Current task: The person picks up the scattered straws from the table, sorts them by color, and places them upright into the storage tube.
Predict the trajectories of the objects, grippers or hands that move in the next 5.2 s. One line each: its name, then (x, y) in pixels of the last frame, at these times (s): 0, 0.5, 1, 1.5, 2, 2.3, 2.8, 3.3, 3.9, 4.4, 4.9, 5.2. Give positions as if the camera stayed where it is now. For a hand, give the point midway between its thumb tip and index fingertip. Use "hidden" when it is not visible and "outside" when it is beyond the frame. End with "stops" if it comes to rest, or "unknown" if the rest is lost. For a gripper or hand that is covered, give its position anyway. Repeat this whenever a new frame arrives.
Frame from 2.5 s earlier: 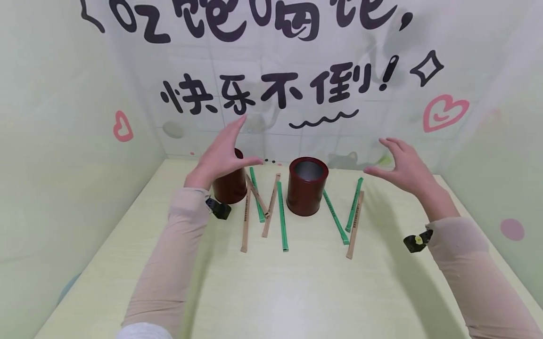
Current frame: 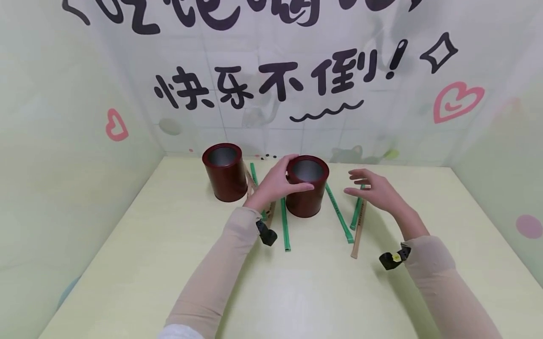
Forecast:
green paper-wrapped straw: (339, 213) (339, 213) (339, 213) (339, 213) (339, 210) (338, 200) (349, 179) (365, 153) (374, 131) (365, 131) (348, 143) (333, 155)
right hand: (339, 181) (333, 189) (330, 198) (327, 204) (327, 202) (329, 196) (342, 177) (355, 158) (360, 137) (349, 139) (334, 148) (326, 152)

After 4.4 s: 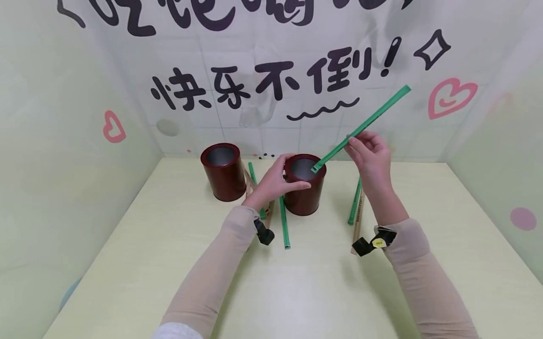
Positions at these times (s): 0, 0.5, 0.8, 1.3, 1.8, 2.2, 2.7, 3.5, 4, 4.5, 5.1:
green paper-wrapped straw: (361, 129) (344, 141) (330, 153) (318, 172) stops
right hand: (345, 137) (330, 146) (323, 150) (329, 150) (345, 153) (354, 161) (355, 175) (352, 195) (348, 197) (347, 198) (347, 190)

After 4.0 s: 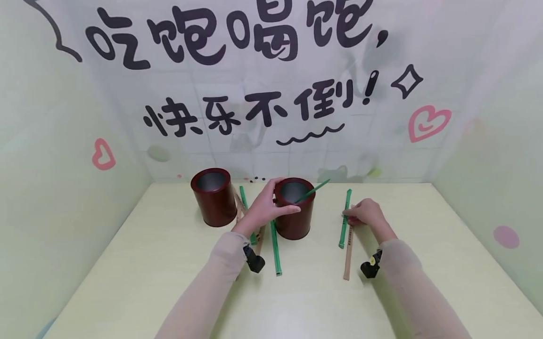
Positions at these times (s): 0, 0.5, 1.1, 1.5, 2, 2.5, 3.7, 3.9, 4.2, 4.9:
green paper-wrapped straw: (345, 218) (348, 218) (348, 212) (348, 199) (350, 169) (346, 156) (314, 187) stops
right hand: (338, 216) (337, 218) (337, 209) (339, 197) (342, 170) (334, 161) (328, 183) (325, 188) (316, 202) (292, 220)

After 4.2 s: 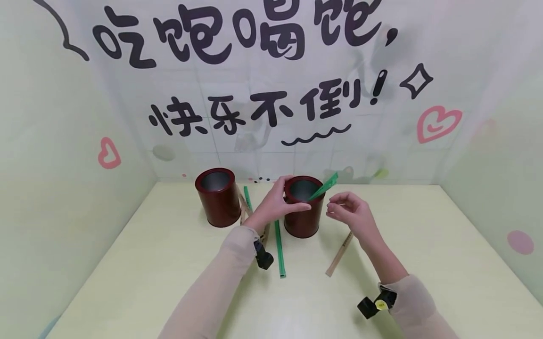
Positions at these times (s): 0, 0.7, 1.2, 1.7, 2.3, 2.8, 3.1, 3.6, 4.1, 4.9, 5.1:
left hand: (293, 190) (294, 188) (293, 187) (293, 187) (281, 176) (244, 160) (210, 158) (203, 182) (205, 186) (204, 188) unknown
right hand: (322, 203) (297, 221) (290, 226) (284, 232) (283, 234) (284, 235) (291, 232) (324, 223) (349, 222) (343, 234) (343, 235)

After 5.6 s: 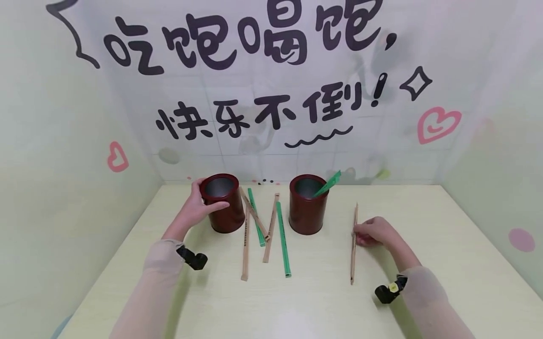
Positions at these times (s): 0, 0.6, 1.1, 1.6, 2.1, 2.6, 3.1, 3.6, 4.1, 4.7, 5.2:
brown paper-wrapped straw: (354, 244) (352, 221) (326, 187) (275, 160) (225, 181) (221, 189) stops
brown paper-wrapped straw: (255, 216) (255, 216) (255, 216) (255, 216) (255, 216) (255, 216) (255, 216) (253, 219) (252, 210) (249, 176) (241, 147)
green paper-wrapped straw: (256, 218) (256, 218) (256, 218) (256, 218) (256, 218) (256, 218) (256, 218) (252, 218) (250, 214) (245, 190) (231, 174)
right hand: (346, 232) (348, 213) (328, 179) (279, 160) (229, 174) (242, 190) (252, 203) (247, 219) (247, 214) (243, 192) (230, 174)

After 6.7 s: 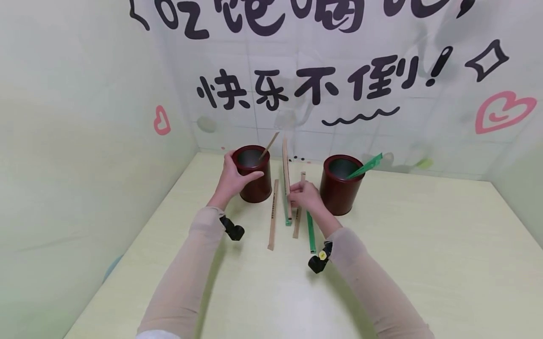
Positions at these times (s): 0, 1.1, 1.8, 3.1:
brown paper-wrapped straw: (287, 177) (289, 117) (268, 150) (268, 150)
right hand: (280, 193) (265, 140) (269, 148) (267, 196)

